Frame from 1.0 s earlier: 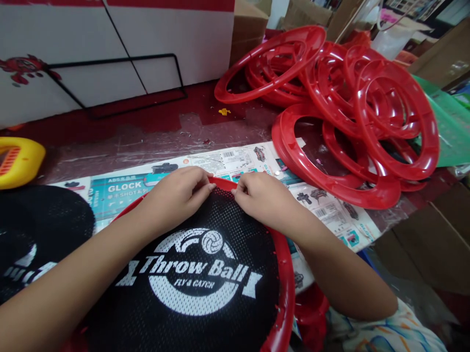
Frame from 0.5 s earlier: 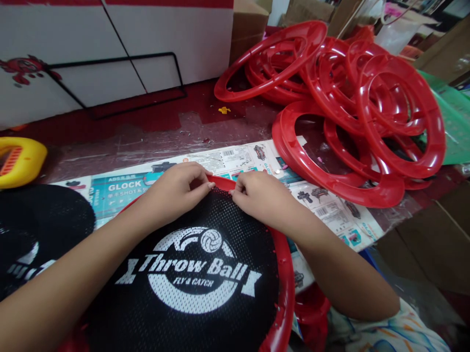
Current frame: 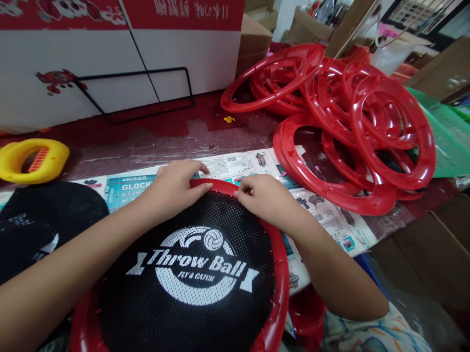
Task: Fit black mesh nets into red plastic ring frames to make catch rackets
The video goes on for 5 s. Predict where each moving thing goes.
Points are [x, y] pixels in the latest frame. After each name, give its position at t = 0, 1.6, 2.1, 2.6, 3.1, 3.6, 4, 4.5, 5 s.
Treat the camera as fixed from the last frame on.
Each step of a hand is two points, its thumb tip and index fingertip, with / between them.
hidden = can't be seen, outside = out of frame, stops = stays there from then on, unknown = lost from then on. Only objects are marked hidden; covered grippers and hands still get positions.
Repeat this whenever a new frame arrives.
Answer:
red ring frame with black mesh net: [184, 272] [130, 219] [152, 202] [140, 207] [137, 197] [56, 156] [12, 184] outside outside
red plastic ring: [333, 164] [333, 164] [342, 161] [335, 78] [180, 189] [125, 152] [145, 144] [162, 151] [165, 146]
right hand: [241, 193]/[241, 200] [254, 160]/[252, 148] [315, 165]/[313, 154] unknown

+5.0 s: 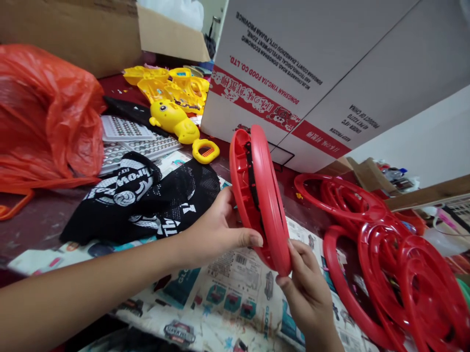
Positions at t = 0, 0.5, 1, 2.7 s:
red ring frame with black mesh net: [251, 198] [256, 200] [258, 201] [325, 322]
red plastic ring: [269, 200] [271, 200] [267, 203] [387, 333]
left hand: [270, 238]/[250, 192] [271, 254]/[252, 198] [274, 266]/[255, 197] [238, 281]/[259, 260]
right hand: [280, 274]/[286, 240] [280, 277]/[289, 244] [274, 279]/[280, 244] outside

